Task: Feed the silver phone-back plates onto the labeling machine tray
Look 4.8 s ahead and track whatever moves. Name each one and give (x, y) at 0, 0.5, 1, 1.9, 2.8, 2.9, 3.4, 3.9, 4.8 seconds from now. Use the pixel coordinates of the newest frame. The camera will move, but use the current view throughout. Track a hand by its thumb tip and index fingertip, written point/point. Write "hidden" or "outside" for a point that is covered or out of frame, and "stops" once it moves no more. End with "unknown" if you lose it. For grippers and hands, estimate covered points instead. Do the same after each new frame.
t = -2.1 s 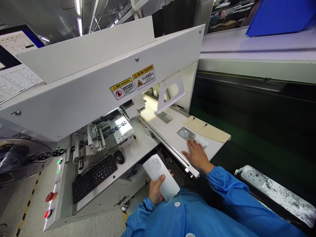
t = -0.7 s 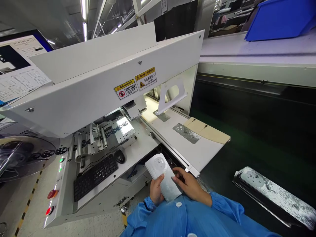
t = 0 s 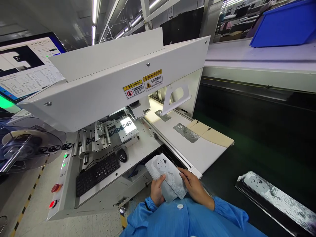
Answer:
right hand: (180, 171)/(174, 169) (180, 171)/(173, 170) (176, 178)/(173, 168) (172, 189)/(172, 167) (173, 188)/(173, 168) (173, 188)/(173, 168) (173, 188)/(173, 168) (173, 188)/(172, 168) (175, 187)/(173, 169)

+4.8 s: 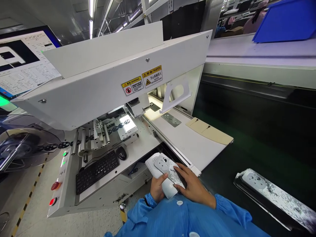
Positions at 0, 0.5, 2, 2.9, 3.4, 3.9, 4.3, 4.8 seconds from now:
silver phone-back plate: (170, 172) (194, 142) hidden (191, 131) (190, 130) (181, 128) stops
right hand: (174, 184)/(173, 167) (196, 151)/(197, 141) unknown

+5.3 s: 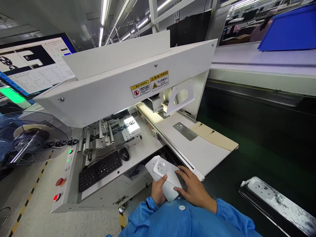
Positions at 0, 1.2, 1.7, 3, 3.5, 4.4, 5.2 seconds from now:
silver phone-back plate: (169, 175) (171, 175) (171, 174) (185, 159) (201, 146) (205, 145) (202, 140)
right hand: (175, 187)/(175, 171) (176, 186)/(176, 172) (176, 186)/(175, 172) (188, 170)/(189, 160) (202, 154)/(205, 148) (194, 157)/(196, 150) (189, 152)/(194, 145)

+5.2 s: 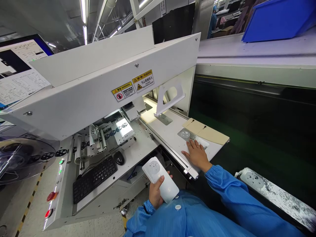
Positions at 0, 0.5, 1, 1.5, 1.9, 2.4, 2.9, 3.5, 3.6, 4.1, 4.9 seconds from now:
silver phone-back plate: (193, 138) (189, 136) (171, 130) stops
left hand: (164, 174)/(164, 169) (164, 175)/(164, 171) (161, 174)/(164, 171) (161, 175)/(161, 169) (159, 174)/(157, 167) (160, 175)/(160, 168) stops
right hand: (183, 150)/(187, 142) (181, 150)/(185, 142) (172, 173)/(169, 169) (172, 178)/(170, 169) (170, 178)/(178, 183) (174, 171)/(175, 174) (170, 188)/(169, 171) stops

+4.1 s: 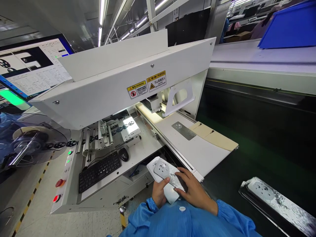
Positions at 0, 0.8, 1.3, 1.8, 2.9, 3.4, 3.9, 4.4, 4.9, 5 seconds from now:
silver phone-back plate: (170, 178) (170, 177) (169, 176) (167, 176) (203, 146) (204, 145) (204, 144) (196, 140) stops
right hand: (176, 187)/(174, 172) (175, 187)/(174, 173) (175, 187)/(174, 173) (175, 187)/(173, 173) (204, 153)/(206, 147) (194, 159)/(196, 151) (193, 156)/(196, 148) (186, 163)/(183, 158) (175, 181)/(173, 171) (175, 182)/(173, 172)

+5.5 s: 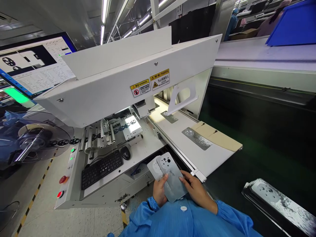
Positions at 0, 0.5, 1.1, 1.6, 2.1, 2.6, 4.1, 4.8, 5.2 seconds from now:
left hand: (167, 173)/(167, 167) (166, 173)/(166, 166) (171, 177)/(168, 166) (172, 177)/(168, 166) (172, 178)/(168, 166) (171, 177)/(168, 166) stops
right hand: (180, 176)/(175, 172) (182, 173)/(178, 165) (175, 187)/(178, 166) stops

